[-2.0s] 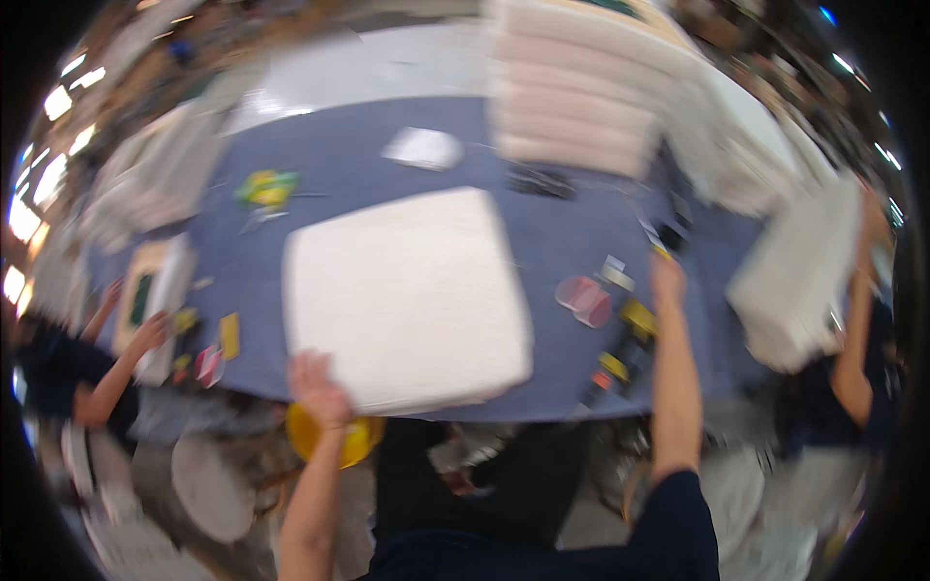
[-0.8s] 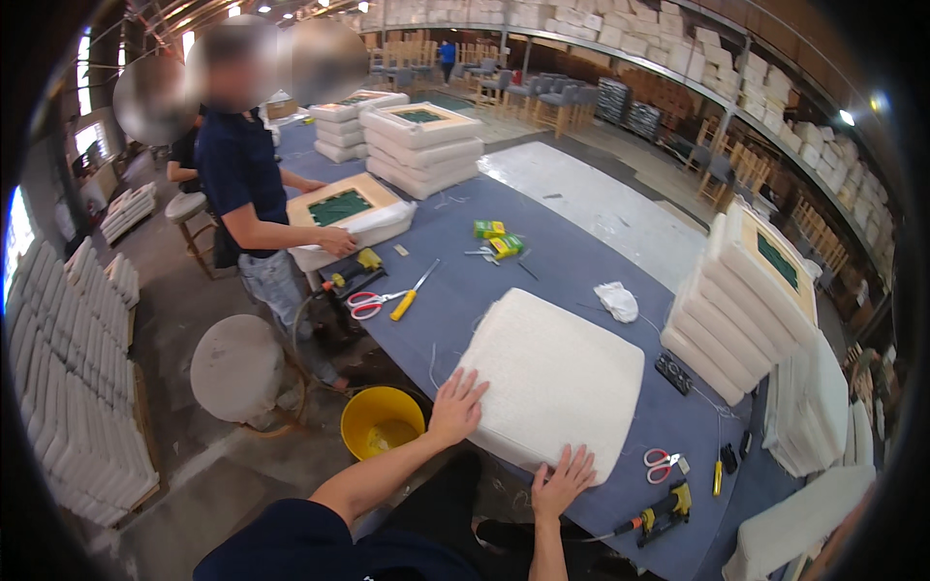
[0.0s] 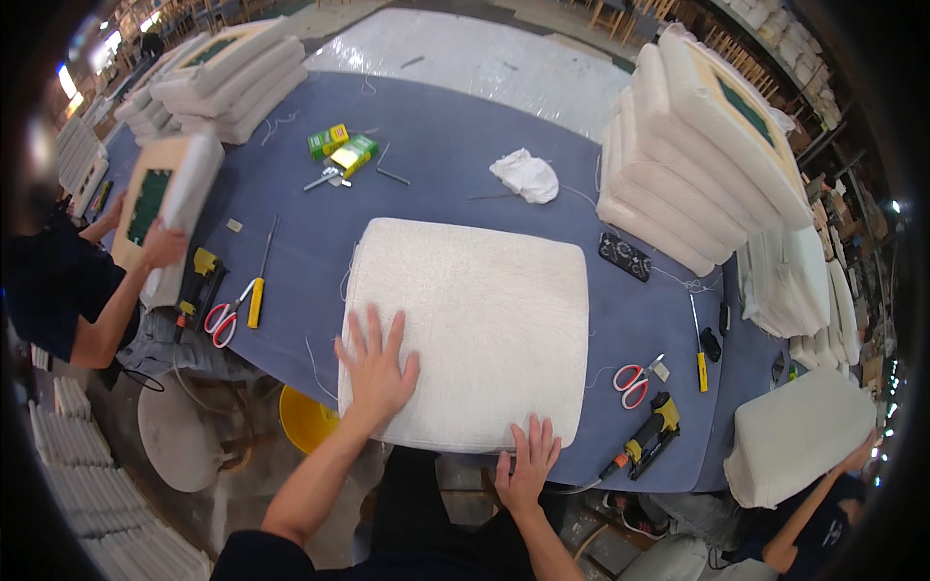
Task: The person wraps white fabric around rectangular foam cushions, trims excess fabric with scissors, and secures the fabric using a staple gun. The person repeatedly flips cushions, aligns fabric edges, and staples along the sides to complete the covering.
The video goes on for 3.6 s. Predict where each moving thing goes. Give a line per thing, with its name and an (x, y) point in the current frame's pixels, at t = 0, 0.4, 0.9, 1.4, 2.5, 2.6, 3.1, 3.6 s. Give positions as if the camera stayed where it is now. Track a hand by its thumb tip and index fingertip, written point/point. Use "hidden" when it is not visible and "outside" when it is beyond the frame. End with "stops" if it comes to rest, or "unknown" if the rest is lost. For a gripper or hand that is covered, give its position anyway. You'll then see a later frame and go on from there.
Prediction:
left hand: (409, 357)/(398, 315) (451, 252)/(440, 222) (449, 252)/(438, 221) (455, 258)/(434, 227) (390, 529)/(362, 519) (404, 539)/(373, 531) (407, 532)/(373, 529) (410, 532)/(376, 527)
right hand: (505, 454)/(515, 424) (515, 306)/(528, 267) (486, 234)/(495, 214) (480, 327)/(490, 287) (519, 303)/(535, 270) (449, 318)/(457, 280) (278, 406)/(268, 371) (268, 409)/(254, 377)

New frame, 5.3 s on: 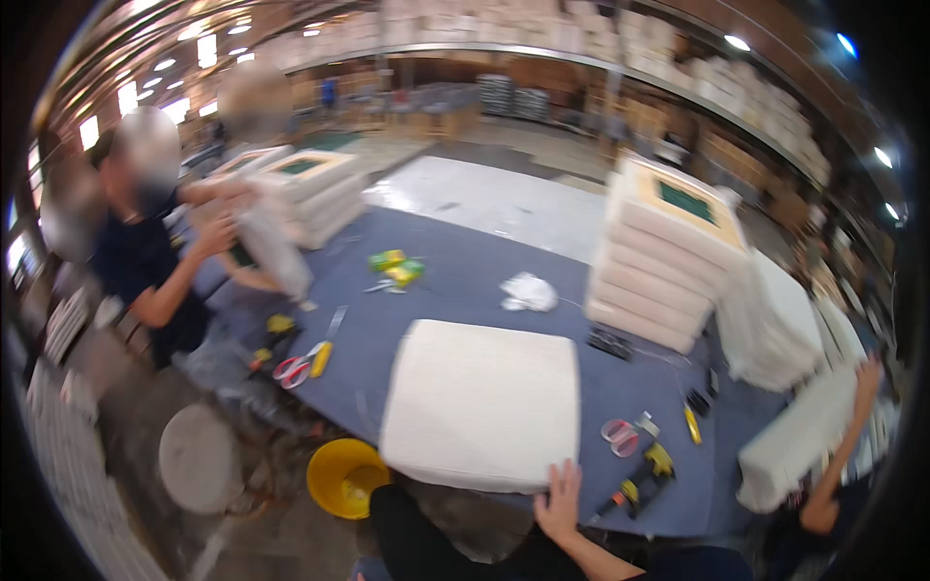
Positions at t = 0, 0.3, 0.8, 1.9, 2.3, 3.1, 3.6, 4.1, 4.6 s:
white fabric-covered seat cushion: (482, 404) (482, 404) (488, 401) (506, 395) (508, 422) (507, 434) (509, 423) (515, 440) (520, 468)
small beige card: (650, 427) (650, 427) (650, 427) (650, 427) (650, 427) (650, 427) (650, 427) (644, 433) (680, 427)
left hand: outside/(364, 568) outside/(371, 564) (380, 439)/(362, 422) (445, 381)/(438, 335) (589, 444)/(640, 384) (581, 448)/(630, 407) (619, 432)/(637, 375) (626, 447)/(635, 383) (628, 481)/(636, 412)
right hand: (542, 496)/(557, 467) (536, 535)/(545, 510) (541, 484)/(556, 460) (619, 432)/(650, 397) (622, 463)/(596, 459) (611, 459)/(600, 469) (616, 441)/(606, 437) (643, 434)/(649, 431) (684, 423)/(686, 400)

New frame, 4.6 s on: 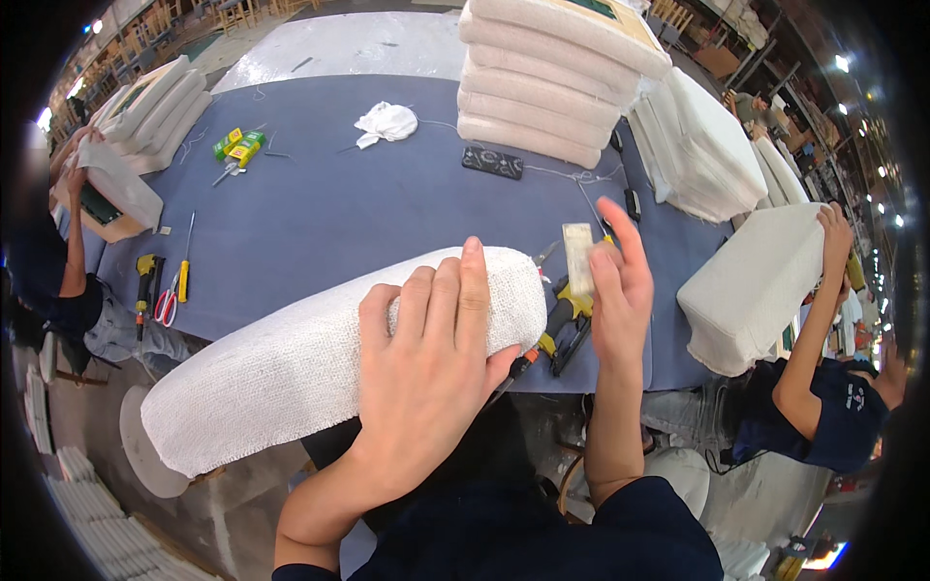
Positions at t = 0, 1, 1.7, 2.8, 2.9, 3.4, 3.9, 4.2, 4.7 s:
white fabric-covered seat cushion: (343, 356) (349, 359) (296, 249) (289, 257) (291, 254) (309, 260) (306, 234) (305, 226) (305, 224)
yellow and black pneumatic staple gun: (565, 324) (565, 324) (565, 324) (507, 226) (492, 225) (450, 263) (418, 235) (443, 227) (427, 219)
small beige card: (578, 257) (518, 302) (486, 280) hidden hidden (490, 275) stops
left hand: (499, 353)/(471, 247) (495, 353)/(482, 252) (449, 154)/(425, 92) (428, 173)/(439, 100) (420, 173)/(439, 100) (365, 128)/(387, 115) (342, 159)/(375, 118) (335, 171)/(383, 119) (340, 182)/(388, 121)
right hand: (584, 250)/(581, 216) (527, 297)/(529, 260) (507, 294)/(523, 279) (465, 248)/(467, 233) (453, 247)/(457, 234) (410, 272)/(422, 259) (381, 258)/(394, 235) (399, 254)/(409, 226) (389, 254)/(404, 214)

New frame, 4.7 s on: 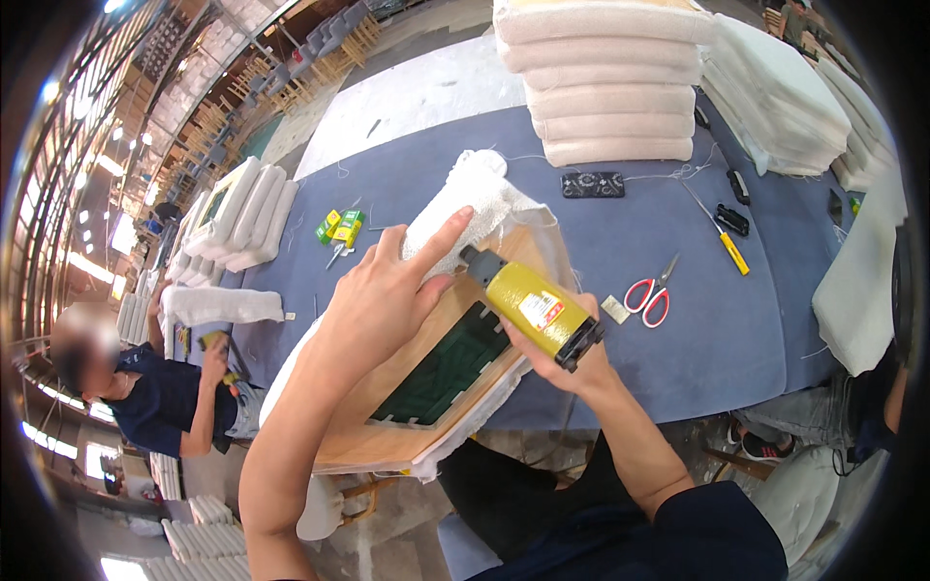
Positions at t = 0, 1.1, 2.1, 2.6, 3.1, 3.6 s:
white fabric-covered seat cushion: (417, 338) (379, 355) (387, 363) (377, 362) stops
yellow and black pneumatic staple gun: (533, 306) (446, 328) (444, 309) (424, 385) (431, 316) (411, 382)
left hand: (440, 287)/(465, 217) (359, 272)/(365, 227) (385, 304)/(380, 227) (333, 306)/(333, 263) (352, 333)/(349, 271) (342, 346)/(337, 278)
right hand: (505, 341)/(511, 299) (444, 354)/(442, 342) (443, 336)/(442, 320) (418, 395)/(419, 385) (428, 341)/(428, 330) (410, 401)/(408, 378)

